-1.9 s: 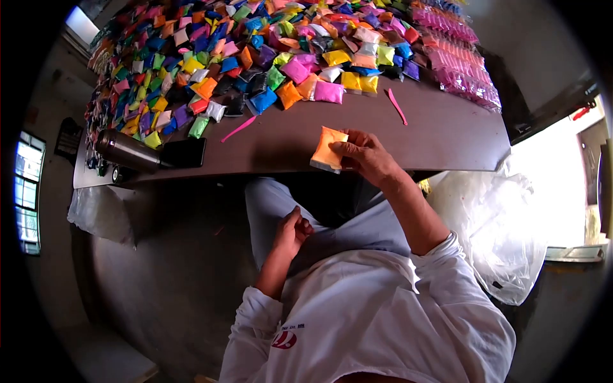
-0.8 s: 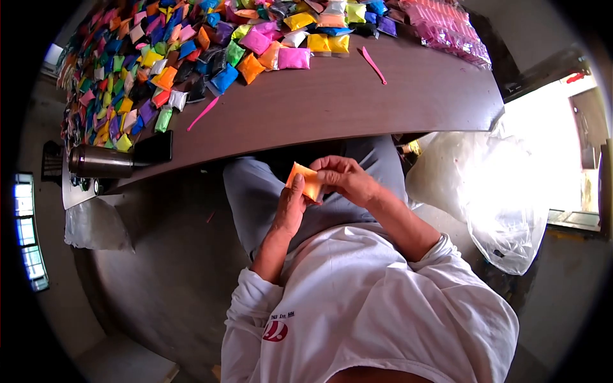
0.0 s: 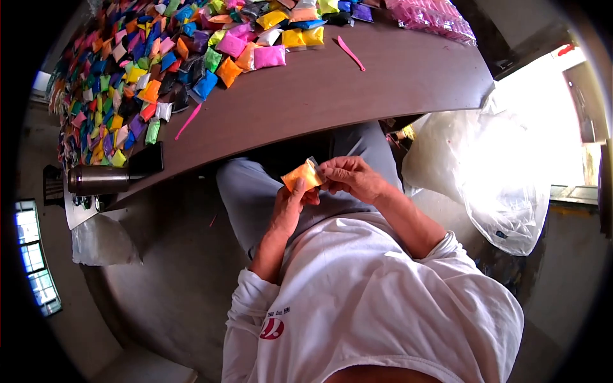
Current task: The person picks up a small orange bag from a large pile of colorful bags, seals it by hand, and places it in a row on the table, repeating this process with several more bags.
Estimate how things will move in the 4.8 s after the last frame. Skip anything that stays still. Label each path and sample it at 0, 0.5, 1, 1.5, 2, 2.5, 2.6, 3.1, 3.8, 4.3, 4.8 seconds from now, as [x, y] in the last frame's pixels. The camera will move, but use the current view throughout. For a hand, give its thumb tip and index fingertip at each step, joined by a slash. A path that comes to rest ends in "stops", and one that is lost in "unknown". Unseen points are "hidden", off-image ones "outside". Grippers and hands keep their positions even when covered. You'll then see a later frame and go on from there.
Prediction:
small orange bag: [303, 177] [309, 178] [314, 182] [306, 173] [309, 176] [306, 177] [306, 177] [312, 179] stops
left hand: [299, 179]/[312, 183] [307, 184]/[318, 187] [286, 175]/[318, 185] [298, 175]/[310, 174] [307, 178]/[315, 176] [310, 178]/[316, 175] [310, 178]/[317, 174] [312, 179]/[321, 175] [313, 179]/[324, 178] [313, 179]/[321, 178] [317, 180]/[326, 181]
right hand: [329, 167]/[321, 172] [327, 168]/[324, 169] [335, 173]/[331, 167] [333, 169]/[327, 177] [328, 171]/[327, 174] [324, 180]/[326, 181] [323, 181]/[326, 181] [328, 167]/[329, 180] [330, 171]/[329, 184] [331, 184]/[328, 188] [334, 185]/[331, 190]

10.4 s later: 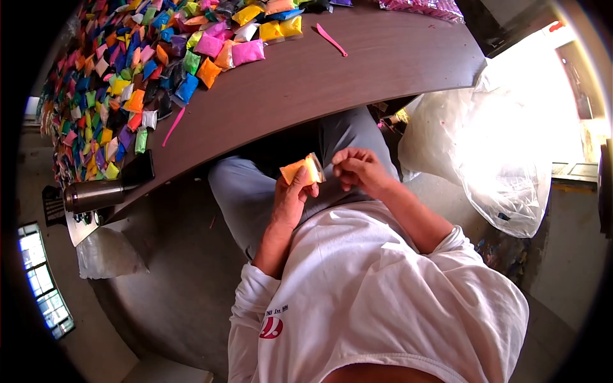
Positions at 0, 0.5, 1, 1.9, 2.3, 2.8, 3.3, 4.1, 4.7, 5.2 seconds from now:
right hand: [342, 163]/[337, 167] [331, 175]/[326, 169] [326, 179]/[323, 171] [328, 162]/[325, 169] [329, 162]/[328, 164] [330, 169]/[329, 163] [325, 171]/[323, 171] [330, 166]/[328, 172] [329, 179]/[325, 171] [324, 180]/[324, 174]

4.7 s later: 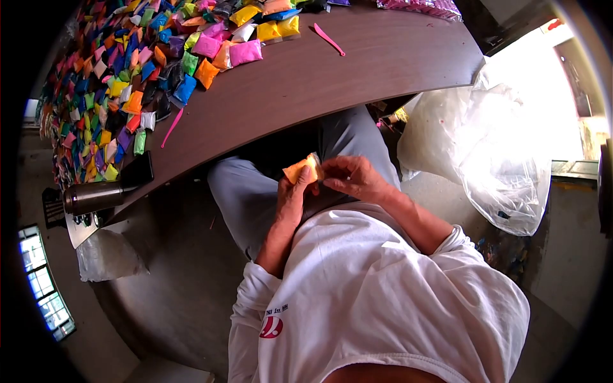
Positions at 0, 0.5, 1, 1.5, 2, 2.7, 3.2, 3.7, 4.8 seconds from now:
small orange bag: [302, 169] [302, 169] [306, 173] [304, 173] [303, 171] [241, 126] [209, 124] [201, 125] [180, 124]
left hand: [307, 169]/[314, 169] [303, 165]/[313, 169] [307, 169]/[318, 169] [301, 171]/[311, 172] [302, 173]/[313, 171] [268, 179]/[277, 189] [260, 182]/[269, 191] [264, 178]/[273, 188] [267, 177]/[275, 186]
right hand: [328, 179]/[323, 171] [323, 180]/[322, 174] [323, 184]/[329, 182] [383, 138]/[381, 151] [314, 173]/[320, 177] [245, 124]/[245, 114] [220, 138]/[211, 125] [207, 135]/[199, 129] [225, 75]/[222, 68]

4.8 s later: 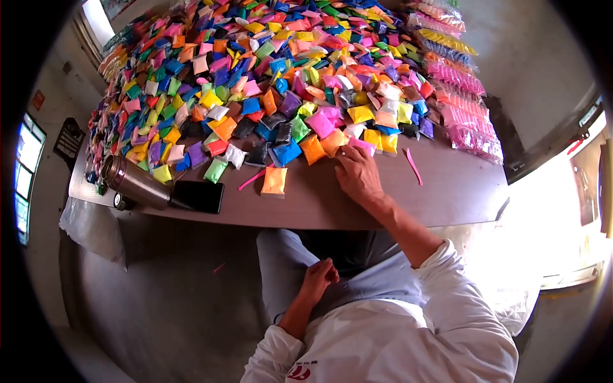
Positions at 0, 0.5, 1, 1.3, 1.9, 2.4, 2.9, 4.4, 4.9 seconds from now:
small light orange bag: [333, 142] [332, 143] [350, 195] [349, 255] [345, 260] [347, 259] [355, 257] [301, 186] [313, 183]
left hand: [329, 260]/[332, 269] [330, 260]/[333, 269] [331, 256]/[332, 266] [326, 254]/[336, 267] [335, 260]/[344, 268] [343, 266]/[347, 272] [345, 265]/[347, 275] [339, 260]/[341, 271] [336, 259]/[338, 270]
right hand: [340, 166]/[340, 159] [346, 146]/[340, 137] [364, 183]/[354, 187] [359, 246]/[354, 246] [350, 261]/[345, 258] [353, 261]/[348, 258] [358, 259]/[352, 256] [305, 190]/[303, 174] [310, 185]/[315, 170]

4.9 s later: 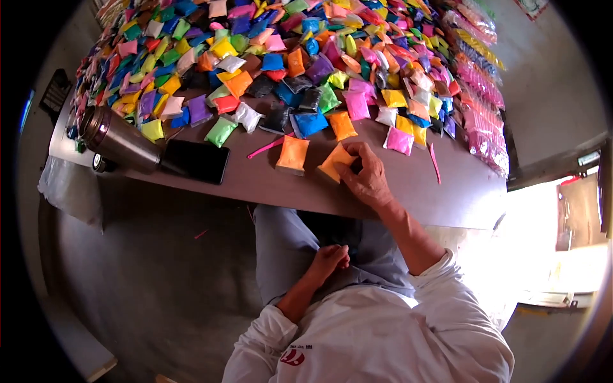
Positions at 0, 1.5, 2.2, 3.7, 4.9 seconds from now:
small light orange bag: [337, 163] [371, 253] [363, 256] [316, 156] [288, 157]
left hand: [346, 246]/[346, 258] [399, 270]/[390, 266] [387, 273]/[384, 273] [344, 253]/[341, 270] [342, 247]/[342, 263]
right hand: [340, 166]/[347, 150] [406, 260]/[394, 262] [398, 260]/[388, 266] [333, 159]/[341, 143] [283, 162]/[282, 151]

